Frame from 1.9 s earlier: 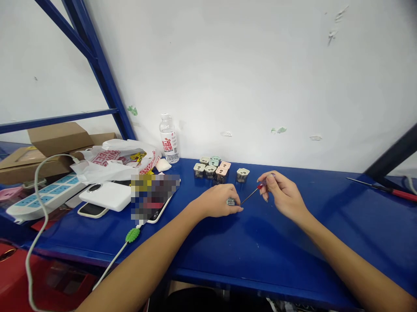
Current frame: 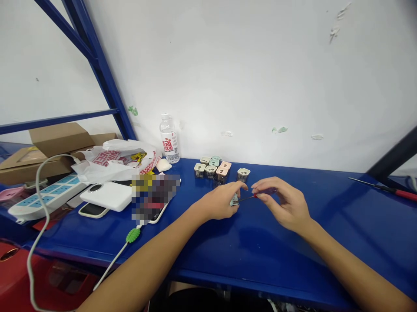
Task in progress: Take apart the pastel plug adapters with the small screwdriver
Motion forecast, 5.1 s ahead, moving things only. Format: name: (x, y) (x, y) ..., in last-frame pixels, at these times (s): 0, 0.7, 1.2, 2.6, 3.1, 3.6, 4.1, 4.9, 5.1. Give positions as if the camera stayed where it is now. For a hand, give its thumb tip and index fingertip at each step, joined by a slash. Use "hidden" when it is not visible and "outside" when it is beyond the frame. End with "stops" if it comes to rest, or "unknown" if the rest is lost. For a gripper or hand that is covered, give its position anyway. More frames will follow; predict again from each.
small red and purple screwdriver: (259, 195) (254, 192) (254, 193) (252, 192) (250, 196) (249, 195) (268, 203) (244, 204) (246, 203)
mint green adapter with dark casing: (234, 200) (234, 199) (233, 200) (221, 197) (221, 200) (223, 200) (225, 183) (227, 194) (228, 195)
tiny metal plate: hidden hidden hidden (227, 208) (228, 209) (233, 208) (238, 208) (241, 202) (241, 201)
left hand: (236, 207)/(247, 193) (236, 206)/(246, 190) (235, 205)/(245, 190) (221, 204)/(230, 201) (225, 208)/(229, 205) (225, 207)/(228, 208) (242, 185)/(242, 186) (237, 197)/(238, 197) (238, 201)/(239, 201)
right hand: (258, 195)/(256, 192) (260, 191)/(255, 169) (256, 194)/(254, 172) (258, 189)/(249, 180) (252, 192)/(243, 183) (255, 191)/(245, 182) (253, 183)/(248, 186) (243, 206)/(242, 210) (244, 204)/(243, 208)

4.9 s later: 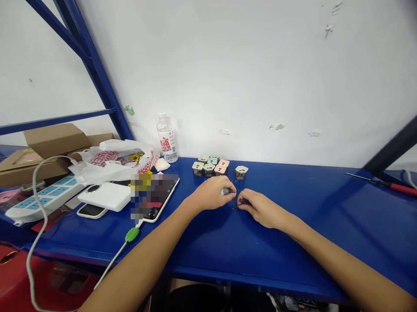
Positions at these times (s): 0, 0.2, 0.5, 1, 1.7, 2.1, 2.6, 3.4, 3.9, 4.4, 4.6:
small red and purple screwdriver: (242, 201) (244, 200) (252, 198) (254, 196) (254, 193) (259, 196) (257, 199) (262, 184) (252, 188) stops
mint green adapter with dark casing: (225, 192) (226, 192) (226, 192) (226, 196) (230, 185) (235, 199) (239, 206) (225, 186) (225, 194) (224, 197) (226, 200)
left hand: (234, 194)/(236, 195) (236, 199)/(237, 199) (237, 199)/(238, 198) (235, 199)/(238, 199) (236, 194)/(238, 194) (239, 205)/(250, 172) (244, 214)/(256, 176) (233, 191)/(237, 188) (232, 202)/(237, 199) (231, 207)/(236, 204) (233, 212)/(235, 205)
right hand: (241, 204)/(240, 207) (242, 202)/(241, 205) (251, 197)/(245, 199) (246, 195)/(245, 194) (241, 192)/(247, 203) (244, 199)/(251, 207) (243, 208)/(251, 214) (259, 175)/(257, 185) (252, 181)/(248, 190) (254, 178)/(250, 188) (257, 177)/(251, 186)

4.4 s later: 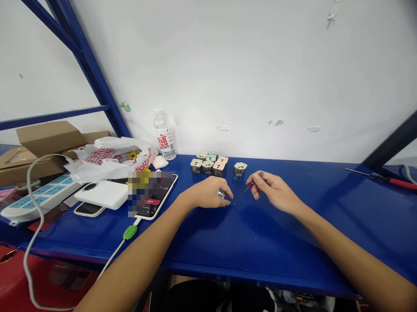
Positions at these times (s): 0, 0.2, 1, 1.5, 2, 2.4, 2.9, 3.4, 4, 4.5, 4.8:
small red and purple screwdriver: (251, 185) (252, 182) (254, 184) (255, 180) (249, 183) (251, 187) (250, 185) (251, 187) (249, 188) (264, 173) (261, 176)
mint green adapter with dark casing: (223, 194) (224, 197) (224, 196) (228, 198) (230, 198) (230, 198) (230, 200) (231, 200) (231, 200) (222, 179) (218, 170)
left hand: (230, 204)/(234, 201) (232, 209)/(234, 202) (235, 203)/(233, 204) (236, 210)/(245, 187) (233, 207)/(246, 184) (235, 208)/(247, 185) (234, 209)/(248, 184) (234, 209)/(248, 184) (234, 209)/(247, 186) (229, 187)/(230, 172) (222, 174)/(225, 162)
right hand: (252, 175)/(248, 185) (256, 173)/(250, 183) (256, 179)/(250, 183) (258, 175)/(259, 168) (255, 180)/(253, 171) (254, 186)/(249, 163) (256, 182)/(253, 158) (252, 186)/(245, 168) (252, 187)/(245, 174) (267, 170)/(266, 156) (264, 173)/(262, 159)

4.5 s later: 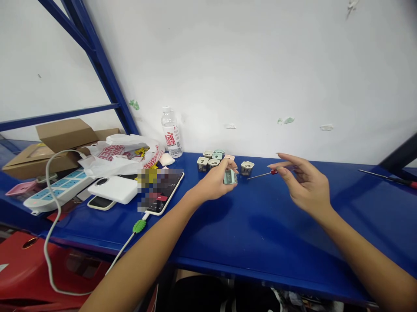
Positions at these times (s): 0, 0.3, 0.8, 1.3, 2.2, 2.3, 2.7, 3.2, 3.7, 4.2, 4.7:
small red and purple screwdriver: (274, 172) (270, 175) (268, 176) (268, 177) (267, 179) (267, 179) (273, 175) (255, 190) (260, 185) (278, 172) (268, 176)
mint green adapter with dark casing: (229, 177) (225, 168) (227, 175) (227, 179) (230, 184) (231, 184) (242, 186) (241, 187) (248, 179) (272, 171) (273, 170)
cream square adapter top: (203, 160) (203, 160) (203, 160) (203, 160) (203, 160) (203, 160) (203, 160) (203, 160) (203, 160) (212, 170) (239, 184)
dark translucent adapter casing: (203, 167) (203, 167) (203, 167) (203, 167) (203, 167) (203, 167) (203, 167) (203, 167) (202, 167) (212, 177) (239, 192)
left hand: (236, 185)/(237, 170) (229, 172)/(232, 159) (235, 181)/(236, 163) (236, 184)/(234, 165) (239, 197)/(236, 183) (240, 196)/(237, 181) (247, 194)/(247, 177) (246, 211)/(247, 165) (203, 172)/(206, 158) (214, 180)/(212, 168) (241, 197)/(240, 185)
right hand: (277, 169)/(276, 154) (273, 172)/(272, 158) (270, 173)/(268, 160) (269, 173)/(267, 161) (268, 175)/(265, 163) (268, 175)/(265, 163) (266, 174)/(259, 165) (244, 193)/(242, 185) (249, 185)/(260, 188) (268, 172)/(270, 171) (257, 177)/(257, 170)

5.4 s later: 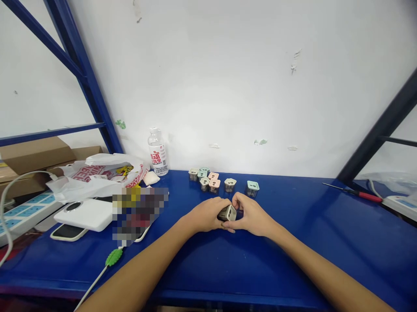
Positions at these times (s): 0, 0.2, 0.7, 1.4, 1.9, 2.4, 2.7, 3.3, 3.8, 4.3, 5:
small red and purple screwdriver: (240, 213) (239, 216) (248, 207) (249, 203) (250, 194) (254, 188) (254, 186) (253, 187) (254, 186) (252, 190) (254, 199)
cream square adapter top: (231, 213) (232, 216) (232, 206) (236, 201) (225, 193) (221, 190) (220, 190) (219, 190) (219, 190) (219, 191) (222, 193)
dark translucent adapter casing: (223, 214) (224, 218) (216, 209) (223, 211) (224, 215) stops
left hand: (234, 234)/(228, 217) (227, 233)/(229, 218) (224, 229)/(224, 206) (235, 218)/(231, 190) (228, 202)/(227, 193) (222, 195)/(221, 189) (222, 195)/(220, 190) (222, 194)/(220, 190) (223, 194)/(220, 190) (223, 196)/(221, 190) (225, 200)/(223, 194)
right hand: (224, 223)/(236, 210) (225, 227)/(238, 213) (232, 212)/(229, 196) (232, 206)/(235, 195) (250, 183)/(240, 186) (261, 180)/(254, 186) (261, 181)/(254, 185) (258, 182)/(252, 185) (259, 181)/(254, 185) (254, 187)/(250, 191) (252, 195)/(256, 208)

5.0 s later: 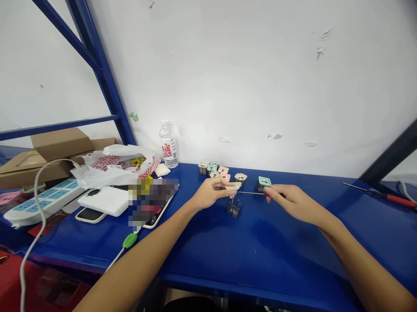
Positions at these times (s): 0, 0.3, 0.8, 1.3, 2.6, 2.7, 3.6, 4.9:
small red and purple screwdriver: (267, 194) (267, 197) (266, 202) (264, 204) (262, 203) stops
left hand: (236, 194)/(234, 188) (238, 197)/(235, 190) (239, 201)/(236, 195) (239, 203)/(236, 196) (236, 198)/(238, 188) (235, 196)/(238, 188) (235, 195)/(239, 191) (235, 200)/(239, 193)
right hand: (266, 190)/(268, 204) (261, 199)/(263, 199) (255, 204)/(256, 206) (250, 205)/(254, 206) (253, 200)/(260, 214) (253, 200)/(257, 214) (253, 201)/(254, 206) (251, 201)/(254, 207)

